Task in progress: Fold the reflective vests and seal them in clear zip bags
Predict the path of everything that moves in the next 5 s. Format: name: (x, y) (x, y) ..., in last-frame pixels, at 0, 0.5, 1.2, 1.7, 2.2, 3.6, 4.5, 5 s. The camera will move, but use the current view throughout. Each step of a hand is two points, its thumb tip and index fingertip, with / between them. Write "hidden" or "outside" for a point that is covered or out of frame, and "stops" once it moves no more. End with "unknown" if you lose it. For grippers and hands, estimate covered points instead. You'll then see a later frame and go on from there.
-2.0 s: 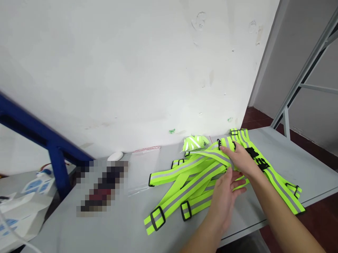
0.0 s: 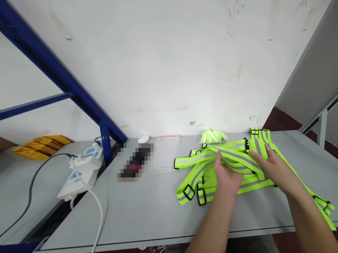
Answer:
neon green reflective strap vest: (224, 159) (216, 161) (211, 160) (209, 166) (218, 164) (218, 160) (208, 159) (210, 158)
left hand: (221, 149)/(232, 146) (193, 147)/(195, 143) (178, 154)/(178, 149) (178, 154)/(173, 144) (178, 159)/(179, 156) (236, 172)/(235, 160) (215, 175)/(214, 159) (220, 172)/(212, 154)
right hand: (250, 151)/(261, 145) (249, 153)/(260, 148) (242, 158)/(244, 147) (241, 162)/(237, 148) (248, 152)/(254, 144) (236, 154)/(241, 147) (221, 164)/(217, 155) (220, 162)/(217, 161)

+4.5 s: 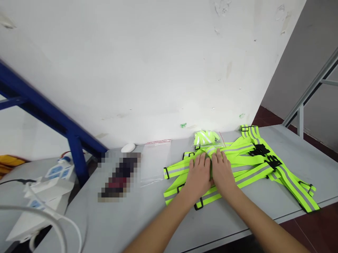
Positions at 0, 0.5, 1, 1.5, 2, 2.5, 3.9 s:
neon green reflective strap vest: (203, 162) (205, 160) (206, 160) (207, 154) (209, 155) (212, 159) (204, 169)
left hand: (212, 176)/(210, 161) (217, 173)/(208, 156) (218, 175)/(208, 159) (214, 167)/(201, 150) (211, 151)/(212, 145) (218, 160)/(220, 157) (216, 175)/(216, 167)

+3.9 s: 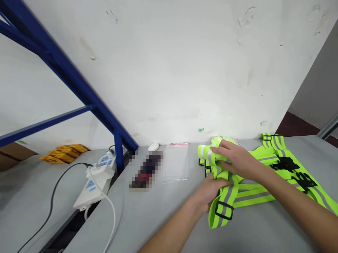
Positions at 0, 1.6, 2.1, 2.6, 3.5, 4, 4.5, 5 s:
neon green reflective strap vest: (221, 176) (212, 178) (216, 177) (223, 170) (229, 167) (226, 170) (224, 160) (231, 152)
left hand: (233, 184)/(233, 175) (222, 176)/(224, 175) (224, 184)/(226, 177) (213, 163)/(215, 158) (221, 165)/(219, 177) (230, 188)/(233, 176) (228, 172)/(239, 175) (240, 182)/(229, 172)
right hand: (225, 160)/(210, 153) (223, 179)/(202, 175) (218, 174)/(215, 160) (224, 166)/(221, 162) (234, 152)/(225, 151) (224, 161)/(217, 155) (219, 156)/(222, 146) (229, 143)/(233, 137)

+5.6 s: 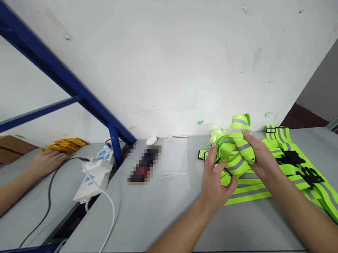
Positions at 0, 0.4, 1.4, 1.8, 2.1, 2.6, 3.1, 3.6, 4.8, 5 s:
neon green reflective strap vest: (234, 150) (235, 150) (228, 164) (217, 165) (207, 161) (211, 159) (214, 154) (223, 156) (204, 148) (193, 150)
left hand: (232, 174)/(229, 162) (228, 173)/(225, 164) (225, 173)/(227, 167) (216, 170)/(217, 162) (204, 171)/(206, 157) (208, 152)/(212, 152) (202, 152)/(206, 146) (203, 155)/(206, 148) (187, 146)/(185, 141) (179, 145)/(177, 139)
right hand: (242, 130)/(238, 133) (245, 130)/(242, 135) (225, 158)/(228, 145) (223, 160)/(219, 157) (219, 162)/(212, 164) (221, 164)/(211, 163) (222, 170)/(227, 137) (251, 143)/(241, 138) (245, 162)/(233, 149) (222, 182)/(221, 177)

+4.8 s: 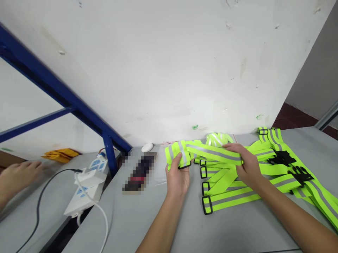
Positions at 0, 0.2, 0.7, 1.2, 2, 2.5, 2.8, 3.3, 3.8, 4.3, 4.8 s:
neon green reflective strap vest: (198, 153) (187, 156) (191, 159) (200, 162) (202, 162) (208, 169) (207, 165) (205, 160) (198, 157) (196, 156) (196, 161)
left hand: (181, 152)/(179, 147) (174, 151)/(172, 145) (181, 154)/(186, 147) (190, 159)/(192, 148) (191, 156)/(194, 153) (194, 163)/(202, 157) (186, 159)/(194, 153) (180, 156)/(187, 148) (178, 154)/(183, 146) (179, 154)/(182, 146) (180, 155)/(186, 151)
right hand: (238, 165)/(225, 153) (217, 186)/(215, 181) (204, 178)/(203, 163) (213, 179)/(207, 165) (234, 145)/(232, 143) (240, 156)/(225, 143) (240, 152)/(232, 144) (242, 146)/(236, 138) (236, 149)/(229, 143) (232, 145)/(230, 145) (223, 159)/(224, 145)

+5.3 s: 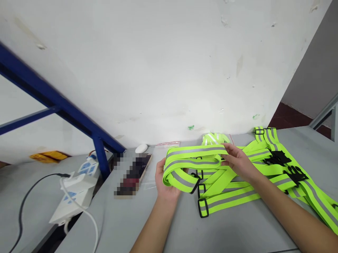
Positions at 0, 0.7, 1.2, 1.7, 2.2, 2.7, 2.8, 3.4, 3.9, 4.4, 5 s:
neon green reflective strap vest: (189, 163) (200, 164) (194, 163) (197, 161) (202, 163) (202, 164) (202, 164) (195, 166) (199, 169) (197, 166) (204, 165)
left hand: (171, 158)/(172, 156) (187, 160)/(192, 150) (197, 164)/(196, 159) (197, 165)/(198, 163) (203, 169)/(204, 157) (214, 171)/(210, 159) (212, 166)/(208, 158) (184, 154)/(187, 153) (195, 158)/(201, 159) (203, 163)/(201, 155) (206, 173)/(209, 166)
right hand: (221, 154)/(217, 147) (204, 188)/(203, 153) (199, 176)/(194, 175) (213, 173)/(202, 184) (206, 174)/(214, 157) (206, 173)/(206, 159) (206, 175)/(207, 158) (220, 171)/(214, 170) (212, 174)/(209, 174) (211, 180)/(205, 160) (202, 178)/(203, 168)

